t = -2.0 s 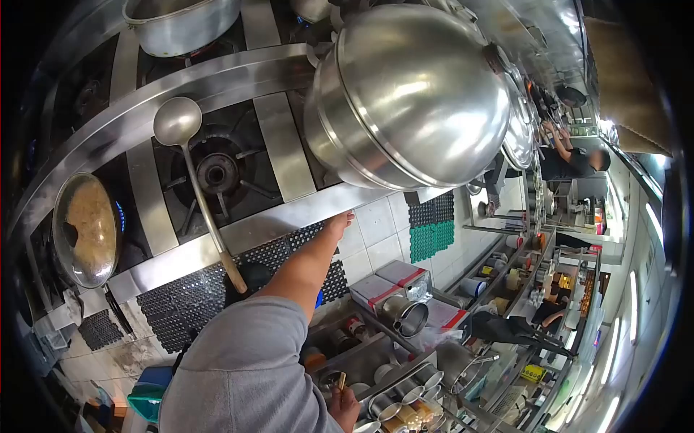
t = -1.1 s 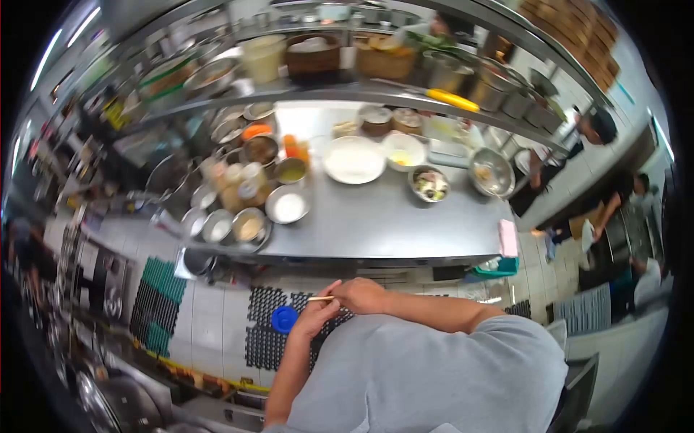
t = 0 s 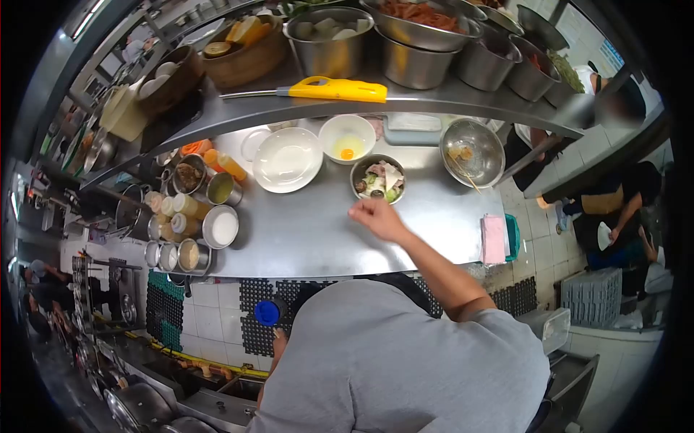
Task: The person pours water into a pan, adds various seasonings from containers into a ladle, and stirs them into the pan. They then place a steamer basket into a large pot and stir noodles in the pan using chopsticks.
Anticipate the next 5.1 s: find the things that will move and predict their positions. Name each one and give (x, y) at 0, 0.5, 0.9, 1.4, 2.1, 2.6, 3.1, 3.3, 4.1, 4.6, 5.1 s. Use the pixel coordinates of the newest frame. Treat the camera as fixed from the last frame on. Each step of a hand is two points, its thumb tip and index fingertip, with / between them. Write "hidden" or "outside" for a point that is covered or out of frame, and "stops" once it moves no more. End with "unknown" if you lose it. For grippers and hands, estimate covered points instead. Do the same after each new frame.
left hand: (278, 330)/(275, 331) (303, 314)/(299, 307) (308, 299)/(301, 301) (303, 305)/(303, 306) (309, 306)/(307, 298) (304, 305)/(307, 299) (304, 301)/(304, 299) (304, 301)/(303, 295) (303, 296)/(303, 298) (301, 301)/(300, 300) (300, 321)/(300, 324)
right hand: (349, 212)/(351, 214) (351, 252)/(353, 257) (354, 256)/(355, 259) (350, 253)/(351, 257) (349, 253)/(352, 257) (350, 253)/(351, 257) (349, 252)/(351, 257) (349, 254)/(351, 259) (350, 251)/(352, 256) (349, 252)/(351, 257) (336, 262)/(342, 266)

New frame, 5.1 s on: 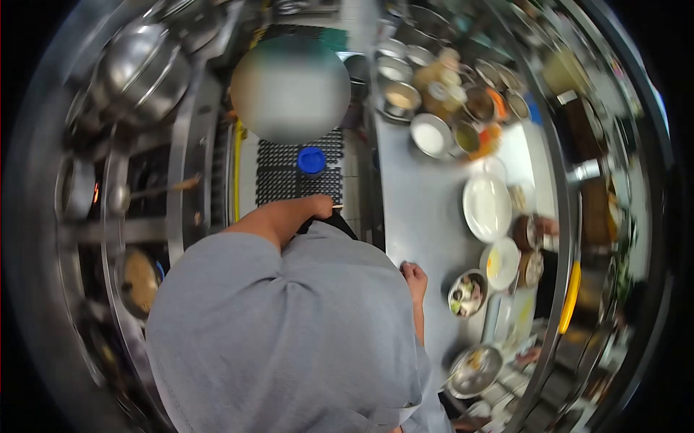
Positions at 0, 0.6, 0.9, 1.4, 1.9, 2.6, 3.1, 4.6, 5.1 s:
wooden chopsticks: (336, 207) (262, 205) (190, 236) (213, 378) outside (232, 426) outside stops
steel ladle with wooden handle: (152, 192) (152, 192) (152, 192) (129, 220) (117, 252) (80, 301) outside outside outside
black frying pan with yellow outside: hidden (190, 427) (190, 427) (190, 427) (195, 431) outside outside (200, 432) (199, 432)
left hand: (328, 212)/(322, 211) (263, 218)/(266, 220) (188, 225)/(200, 223) (194, 369)/(197, 361) outside (219, 425)/(222, 427) outside (228, 428)/(228, 428) (228, 429)/(228, 428)
right hand: (407, 262)/(402, 266) (259, 200)/(263, 202) (202, 195)/(205, 185) (170, 209)/(174, 206) (134, 233)/(140, 234) (103, 292)/(106, 281) (180, 427)/(176, 423) (195, 431)/(189, 427) (197, 428)/(189, 423)

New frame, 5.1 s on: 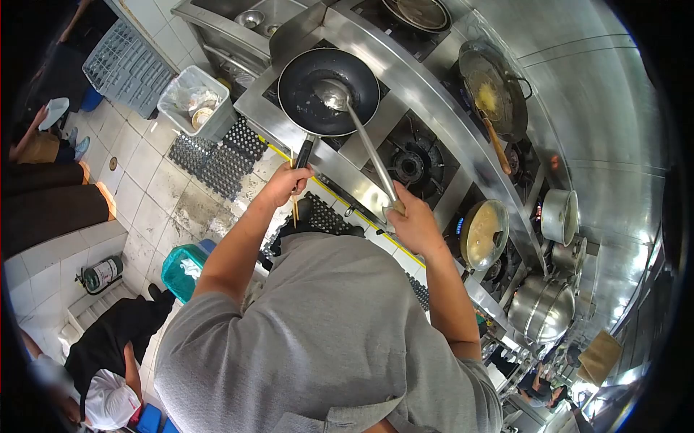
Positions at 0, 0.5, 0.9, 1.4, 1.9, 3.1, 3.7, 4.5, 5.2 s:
wooden chopsticks: (294, 191) (294, 191) (294, 191) (295, 191) (278, 195) hidden (340, 248) (502, 324) (529, 310)
steel ladle with wooden handle: (368, 146) (356, 150) (357, 151) (364, 156) (383, 145) (432, 143) (492, 256) (541, 326) (577, 275)
black frying pan with yellow outside: (329, 92) (328, 93) (326, 91) (328, 92) (321, 78) outside (497, 111) (557, 326) (574, 304)
left hand: (311, 172)/(309, 172) (312, 171)/(310, 170) (312, 171)/(310, 171) (314, 170)/(311, 169) (298, 177)/(292, 171) (237, 1)/outside (355, 217)/(352, 210) (505, 325)/(506, 323) (536, 306)/(537, 306)
right hand: (394, 212)/(396, 184) (384, 217)/(384, 189) (378, 215)/(384, 185) (384, 222)/(389, 192) (398, 225)/(406, 202) (419, 250)/(426, 222) (460, 353)/(458, 329) (519, 351)/(519, 342) (570, 283)/(568, 286)

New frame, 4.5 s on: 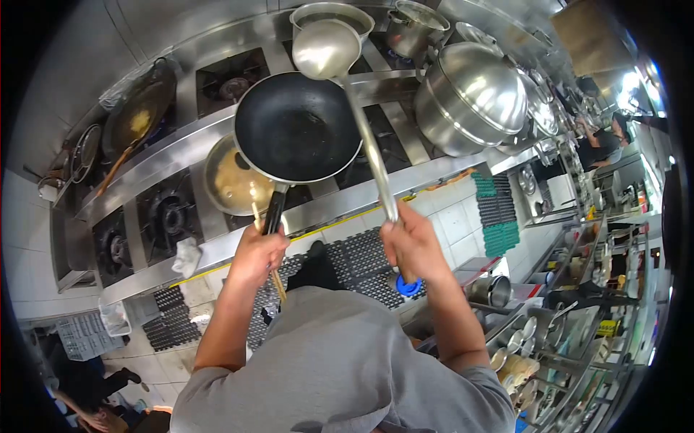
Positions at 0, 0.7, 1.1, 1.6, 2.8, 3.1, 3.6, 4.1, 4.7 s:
wooden chopsticks: (267, 247) (354, 151) (378, 142) (378, 143) (373, 142) (369, 140) (369, 145) (367, 143) (374, 146)
steel ladle with wooden handle: (369, 146) (383, 30) (386, 27) (423, 38) (376, 27) (380, 25) (419, 42) (428, 46) (377, 31)
black frying pan with yellow outside: (298, 128) (349, 70) (352, 65) stops
left hand: (285, 238)/(282, 235) (367, 131)/(357, 132) (384, 122)/(379, 124) (385, 121)/(381, 121) (382, 122)/(379, 122) (381, 121)/(378, 122) (378, 124)/(374, 123) (379, 124)/(376, 125) (384, 126)/(382, 125)
right hand: (384, 224)/(378, 208) (394, 43)/(402, 48) (405, 19)/(401, 28) (454, 35)/(445, 45) (389, 25)/(389, 32) (407, 19)/(399, 29) (459, 42)/(449, 51) (480, 72)/(470, 69) (390, 29)/(391, 34)

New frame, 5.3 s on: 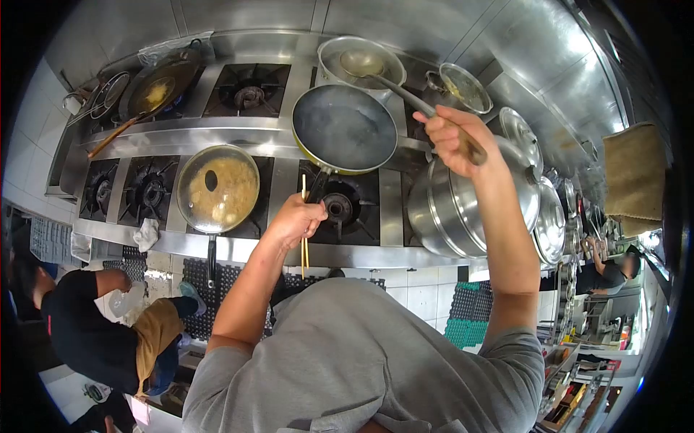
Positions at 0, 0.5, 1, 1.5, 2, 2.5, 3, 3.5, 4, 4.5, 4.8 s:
wooden chopsticks: (304, 227) (299, 256) (295, 277) (289, 297) (285, 315) (283, 310) (281, 305) (279, 301) (291, 300) (270, 299) (260, 301)
steel ladle with wooden handle: (406, 95) (396, 201) (377, 234) (349, 249) (357, 250) stops
black frying pan with yellow outside: (344, 129) (343, 165) (340, 196) stops
yellow utility lighter: hidden hidden hidden hidden hidden hidden (354, 431) (334, 299) (327, 257) (330, 252) (330, 274)
left hand: (325, 212)/(322, 211) (316, 246)/(314, 242) (310, 269)/(308, 265) (310, 263)/(306, 264) (297, 274)/(302, 299) (295, 346)/(291, 334) (304, 306)/(298, 308) (292, 271)/(293, 274) (290, 267)/(292, 270) (273, 267)/(277, 273) (256, 267)/(263, 274)
right hand: (441, 106)/(421, 115) (435, 235)/(420, 239) (390, 292)/(393, 271) (354, 303)/(365, 288) outside unknown

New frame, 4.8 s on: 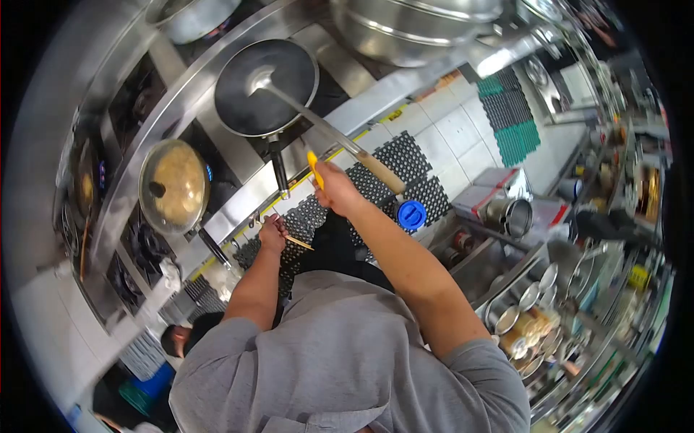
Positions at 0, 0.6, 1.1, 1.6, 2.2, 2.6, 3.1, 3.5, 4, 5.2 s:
wooden chopsticks: (293, 239) (327, 231) (379, 263) (340, 245) (355, 257) (388, 202) (560, 262) (588, 220) (604, 189) (605, 198)
steel ladle with wooden handle: (323, 127) (323, 127) (323, 127) (323, 127) (317, 118) (335, 118) (523, 208) (548, 196) (562, 192) (570, 200)
yellow utility lighter: (313, 165) outside outside outside stops
small metal seasoning spoon: hidden hidden hidden hidden hidden hidden (573, 343) (537, 302) (567, 319) (575, 306)
left hand: (265, 214)/(276, 214) (343, 209)/(342, 218) (411, 253)/(400, 257) (338, 256)/(333, 253) (362, 260)/(364, 253) (417, 224)/(434, 211) (549, 279)/(556, 282) (604, 224)/(598, 220) (622, 182)/(616, 187) (625, 190)/(617, 196)
right hand: (320, 162)/(315, 170) outside outside (489, 419)/(493, 415) (372, 187)/(381, 165) (414, 213)/(419, 193) (551, 348)/(558, 316) (549, 299)/(540, 301) (553, 327)/(549, 323) (560, 311)/(559, 306)

